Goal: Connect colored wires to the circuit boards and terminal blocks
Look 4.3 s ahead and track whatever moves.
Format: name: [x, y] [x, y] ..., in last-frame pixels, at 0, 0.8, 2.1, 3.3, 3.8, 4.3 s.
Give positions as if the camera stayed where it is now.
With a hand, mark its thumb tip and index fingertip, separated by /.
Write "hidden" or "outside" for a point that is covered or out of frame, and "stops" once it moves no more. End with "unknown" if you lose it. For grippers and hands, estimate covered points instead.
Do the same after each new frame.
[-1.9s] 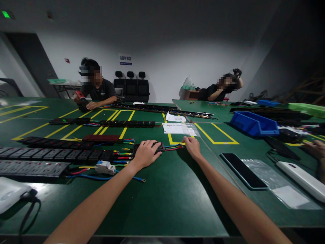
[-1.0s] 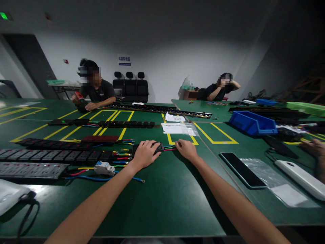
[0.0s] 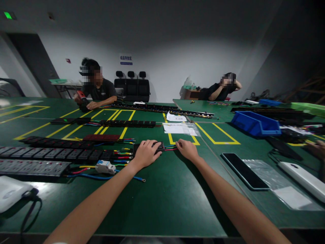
short black socket module with colored wires: [149, 148] [149, 148] [128, 127] [113, 129] stops
dark red socket module with colored wires: [102, 138] [102, 138] [102, 138] [109, 137] [153, 141] [150, 141]
left hand: [161, 152]/[161, 143] [161, 152]/[161, 143] [133, 132]/[140, 124] [107, 143]/[114, 138] [157, 147]/[158, 140] [163, 150]/[163, 140]
right hand: [176, 143]/[179, 147] [177, 142]/[179, 147] [185, 136]/[184, 142] [178, 140]/[180, 146] [177, 141]/[179, 146] [183, 139]/[182, 141]

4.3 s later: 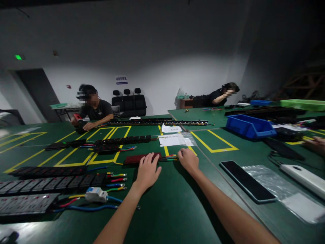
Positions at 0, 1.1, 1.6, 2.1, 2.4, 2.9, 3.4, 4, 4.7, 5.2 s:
right hand: [180, 151]/[179, 154] [173, 153]/[176, 155] [173, 154]/[172, 153] [174, 154]/[176, 155] stops

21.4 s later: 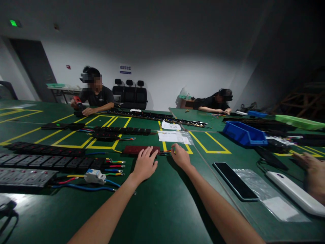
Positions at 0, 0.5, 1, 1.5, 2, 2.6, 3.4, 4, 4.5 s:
left hand: [156, 161]/[158, 151] [156, 161]/[158, 151] [155, 157]/[156, 145] [152, 154]/[156, 143] [153, 154]/[158, 143] [154, 157]/[159, 147] [151, 154]/[154, 143] [152, 153]/[155, 143] [156, 157]/[158, 145]
right hand: [172, 149]/[172, 148] [173, 149]/[176, 154] [174, 143]/[175, 148] [176, 142]/[175, 145] unknown

